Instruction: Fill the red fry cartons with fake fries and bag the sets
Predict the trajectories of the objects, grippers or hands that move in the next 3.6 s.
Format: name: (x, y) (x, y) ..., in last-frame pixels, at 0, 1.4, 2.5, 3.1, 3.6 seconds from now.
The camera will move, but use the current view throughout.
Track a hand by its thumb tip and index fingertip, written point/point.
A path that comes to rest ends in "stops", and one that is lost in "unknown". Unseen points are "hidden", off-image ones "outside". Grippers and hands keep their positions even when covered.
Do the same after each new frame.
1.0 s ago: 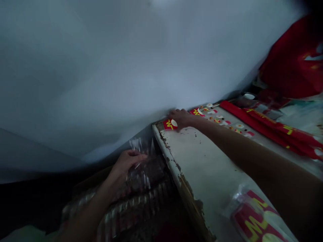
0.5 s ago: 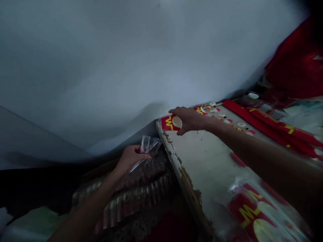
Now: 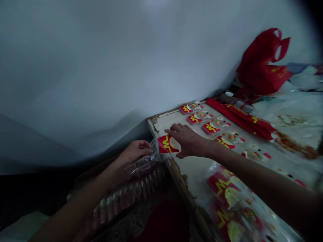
red fry carton set in clear tray: (173, 143) (292, 224) (293, 209) (259, 213) (254, 210)
clear plastic bag: (144, 161) (278, 218) (299, 214) (262, 216) (257, 214)
left hand: (153, 151)/(151, 149) (279, 208)/(271, 205) (262, 226)/(281, 182) (235, 217)/(282, 211) (226, 212)/(274, 198)
right hand: (178, 155)/(165, 132) (273, 235)/(322, 199) outside outside outside

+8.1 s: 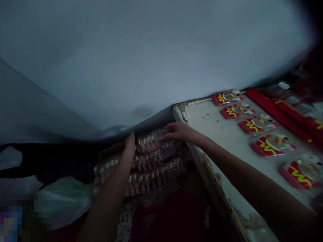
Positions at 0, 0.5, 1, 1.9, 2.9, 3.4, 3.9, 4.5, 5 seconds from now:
clear plastic bag: hidden hidden hidden hidden hidden (253, 205) (271, 229) outside outside
right hand: (164, 135)/(164, 130) outside unknown

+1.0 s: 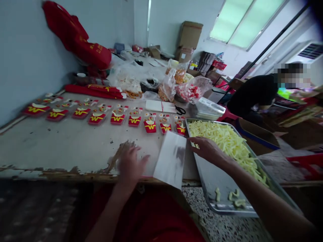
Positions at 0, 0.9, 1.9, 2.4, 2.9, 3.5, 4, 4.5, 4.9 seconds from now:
stack of flat plastic bags: (171, 159) (123, 158) (111, 155) (106, 158) stops
red fry carton set in clear tray: (150, 123) (150, 123) (151, 124) (152, 126) (151, 128) (142, 124) (140, 130) (145, 147) (132, 149)
clear plastic bag: hidden hidden hidden (100, 162) (106, 165) (113, 169) (122, 164) (115, 162) (116, 162)
left hand: (147, 146)/(144, 145) (132, 138)/(129, 130) (110, 138)/(112, 139) (112, 137)/(111, 140) unknown
right hand: (191, 147)/(188, 141) (193, 153)/(188, 150) (153, 137)/(148, 130) (159, 127)/(145, 125) (153, 128)/(140, 129) (141, 133)/(131, 109) (139, 138)/(132, 116) (147, 157)/(132, 139) (126, 161)/(128, 142)

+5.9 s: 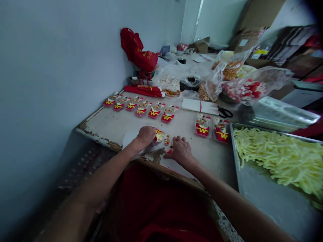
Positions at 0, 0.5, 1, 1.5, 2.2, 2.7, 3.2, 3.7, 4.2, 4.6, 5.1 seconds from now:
red fry carton set in clear tray: (164, 139) (163, 140) (163, 138) (162, 138) (161, 138) (155, 138) (111, 128) (109, 123) stops
clear plastic bag: (152, 147) (152, 144) (151, 145) (155, 144) (159, 140) (155, 139) (112, 128) (110, 123) stops
red fry carton set in clear tray: (169, 115) (169, 115) (169, 115) (169, 115) (169, 115) (169, 115) (169, 115) (169, 115) (173, 119) (174, 112) (173, 115)
clear plastic bag: hidden hidden hidden hidden hidden hidden hidden hidden (139, 135) (142, 137) (150, 141)
left hand: (154, 134)/(153, 133) (156, 132)/(157, 128) (156, 139)/(153, 127) (153, 132)/(154, 130) (164, 137)/(165, 138) (161, 139)/(162, 140) (128, 122)/(127, 123) (157, 133)/(153, 127) (152, 125)/(149, 125) (150, 123)/(146, 124) (157, 129)/(152, 129)
right hand: (165, 156)/(173, 142) (165, 155)/(174, 141) (167, 155)/(175, 142) (167, 154)/(174, 141) (168, 155)/(173, 139) (169, 143)/(170, 147) (126, 123)/(131, 124) (177, 118)/(169, 114) (181, 123)/(166, 116) (176, 120)/(168, 104) (174, 121)/(170, 102)

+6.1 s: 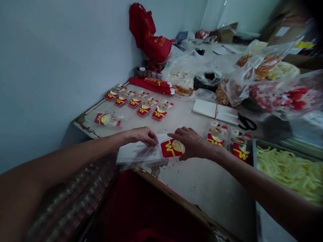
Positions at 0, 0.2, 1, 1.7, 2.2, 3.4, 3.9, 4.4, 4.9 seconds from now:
red fry carton set in clear tray: (177, 148) (175, 149) (167, 149) (168, 155) (167, 156) (170, 155) stops
clear plastic bag: (141, 156) (134, 159) (144, 151) (144, 159) (148, 157) (158, 156) (161, 157) stops
small fake fried egg: hidden hidden hidden hidden hidden (178, 162) (178, 162) (189, 161) (183, 153)
left hand: (158, 146)/(159, 145) (160, 146)/(164, 144) (161, 144)/(166, 141) (160, 147)/(158, 138) (156, 145)/(156, 146) (166, 147)/(166, 148) (168, 147)/(168, 147) stops
right hand: (180, 158)/(168, 135) (178, 157)/(167, 136) (166, 153)/(164, 148) (169, 169)/(166, 150) (166, 170)/(166, 144) (197, 156)/(185, 160) (183, 163)/(186, 157) (187, 163)/(185, 157) (184, 152)/(184, 152)

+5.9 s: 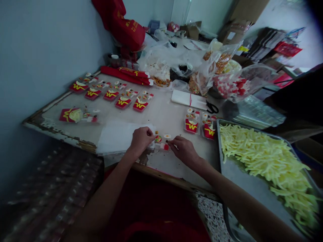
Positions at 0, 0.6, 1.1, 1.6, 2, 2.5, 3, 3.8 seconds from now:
red fry carton set in clear tray: (155, 141) (155, 139) (153, 138) (131, 138) (137, 140) (53, 94) (59, 106) (59, 106)
clear plastic bag: (150, 143) (151, 139) (152, 139) (132, 140) (139, 141) (55, 95) (58, 107) (58, 107)
red fry carton set in clear tray: (191, 122) (191, 122) (191, 122) (191, 122) (191, 122) (191, 122) (191, 122) (179, 131)
small fake fried egg: (168, 136) (168, 136) (166, 134) (156, 132) (149, 131) hidden hidden hidden
left hand: (154, 136)/(153, 137) (151, 134)/(150, 134) (151, 135)/(150, 135) (159, 143)/(161, 143) (142, 156)/(147, 124) (58, 110)/(60, 93) unknown
right hand: (170, 143)/(169, 145) (167, 141)/(168, 138) (170, 142)/(169, 142) (156, 147)/(158, 148) (157, 136)/(158, 138) (162, 139)/(160, 140) (196, 138)/(195, 137) (185, 141)/(169, 126)

